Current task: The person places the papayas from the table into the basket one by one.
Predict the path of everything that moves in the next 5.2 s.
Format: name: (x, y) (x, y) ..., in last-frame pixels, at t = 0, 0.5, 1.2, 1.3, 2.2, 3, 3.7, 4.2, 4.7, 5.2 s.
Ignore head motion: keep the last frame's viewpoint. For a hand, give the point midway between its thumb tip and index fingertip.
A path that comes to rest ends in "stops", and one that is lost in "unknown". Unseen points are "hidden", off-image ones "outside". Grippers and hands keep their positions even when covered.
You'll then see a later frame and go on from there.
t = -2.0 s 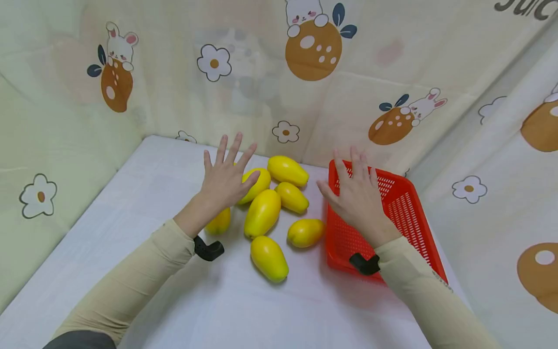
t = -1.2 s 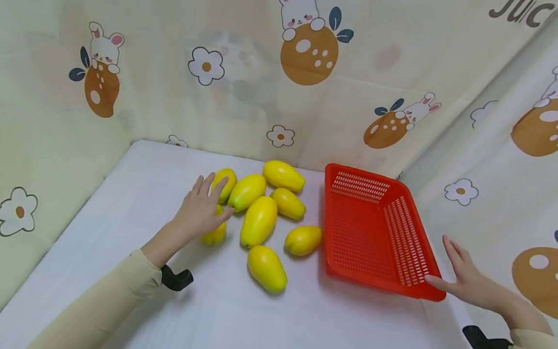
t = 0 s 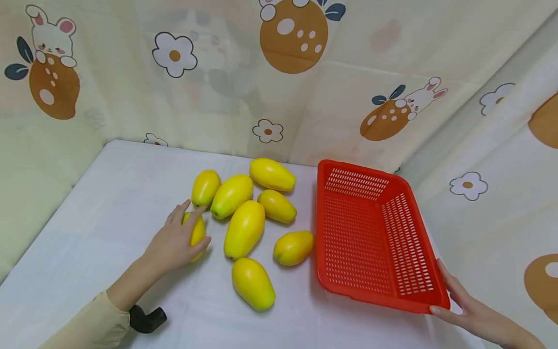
red plastic basket: (376, 238) (376, 236) (362, 228) (360, 228) (340, 215) (334, 206) stops
small yellow papaya: (194, 237) (191, 238) (190, 237) (190, 237) (188, 236) (176, 228) (172, 200) (187, 181) (216, 168) (248, 171)
left hand: (219, 221) (217, 225) (215, 224) (215, 224) (214, 223) (200, 213) (196, 185) (212, 166) (241, 154) (271, 154)
right hand: (438, 276) (436, 276) (416, 267) (415, 266) (395, 249) (386, 238) (384, 234) stops

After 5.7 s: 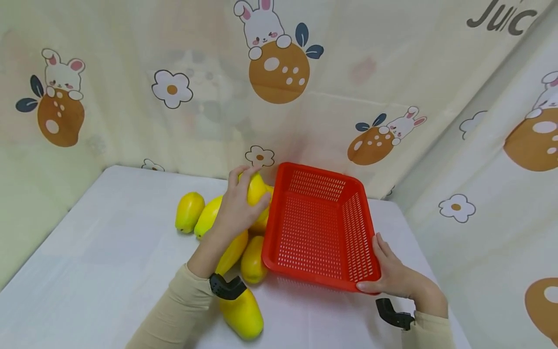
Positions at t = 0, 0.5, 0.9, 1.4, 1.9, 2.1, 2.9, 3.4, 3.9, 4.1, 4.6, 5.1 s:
small yellow papaya: (256, 197) (266, 205) (268, 208) (274, 209) (293, 224) (300, 229) (297, 238) (297, 243) (294, 248) stops
left hand: (275, 180) (285, 189) (288, 194) (292, 195) (311, 212) (318, 223) (314, 238) (313, 245) (309, 255) (315, 251) (284, 199) (202, 172)

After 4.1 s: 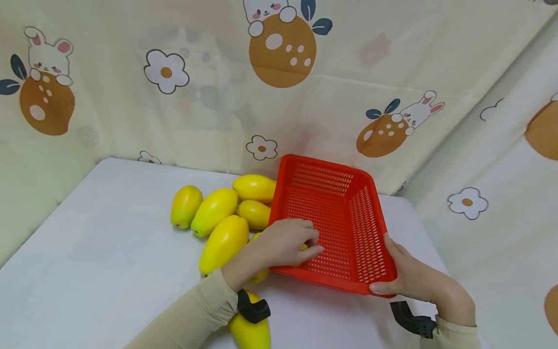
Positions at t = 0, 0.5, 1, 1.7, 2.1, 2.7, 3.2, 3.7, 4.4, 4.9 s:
left hand: (322, 250) (288, 192) (199, 163) (208, 182) (213, 189) (213, 194) (209, 200) (206, 197) (206, 194) (204, 189)

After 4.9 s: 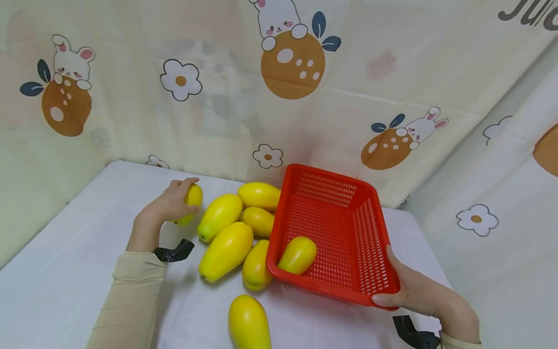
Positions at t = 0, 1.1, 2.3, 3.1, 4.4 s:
small yellow papaya: (188, 204) (198, 171) (249, 176) (293, 212) (309, 244)
left hand: (211, 193) (213, 160) (266, 169) (309, 208) (327, 248)

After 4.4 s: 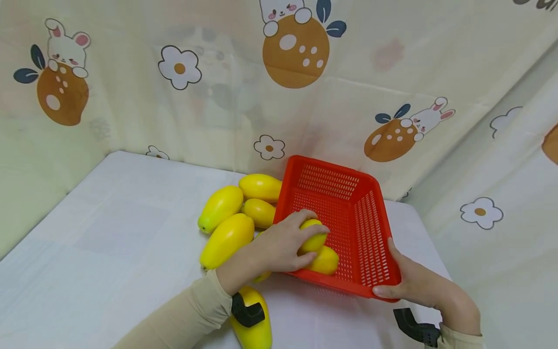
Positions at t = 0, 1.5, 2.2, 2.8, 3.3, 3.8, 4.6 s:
small yellow papaya: (310, 238) (303, 252) stops
left hand: (329, 241) (318, 253) (322, 252) (322, 252) (323, 252) (323, 253) (322, 248)

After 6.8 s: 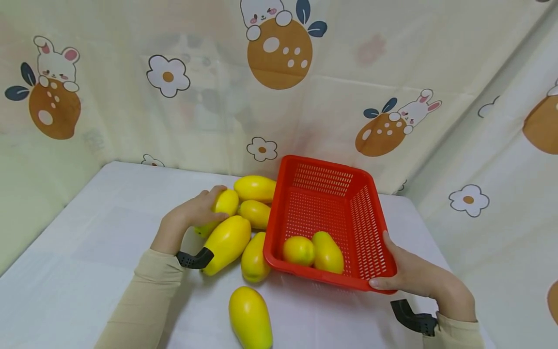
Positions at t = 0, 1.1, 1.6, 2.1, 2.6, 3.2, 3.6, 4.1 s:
large yellow papaya: (217, 211) (209, 199) (209, 196) (207, 189) (205, 169) (218, 160) (245, 167) (276, 183)
left hand: (239, 200) (226, 187) (226, 183) (222, 176) (215, 158) (229, 151) (257, 159) (290, 178)

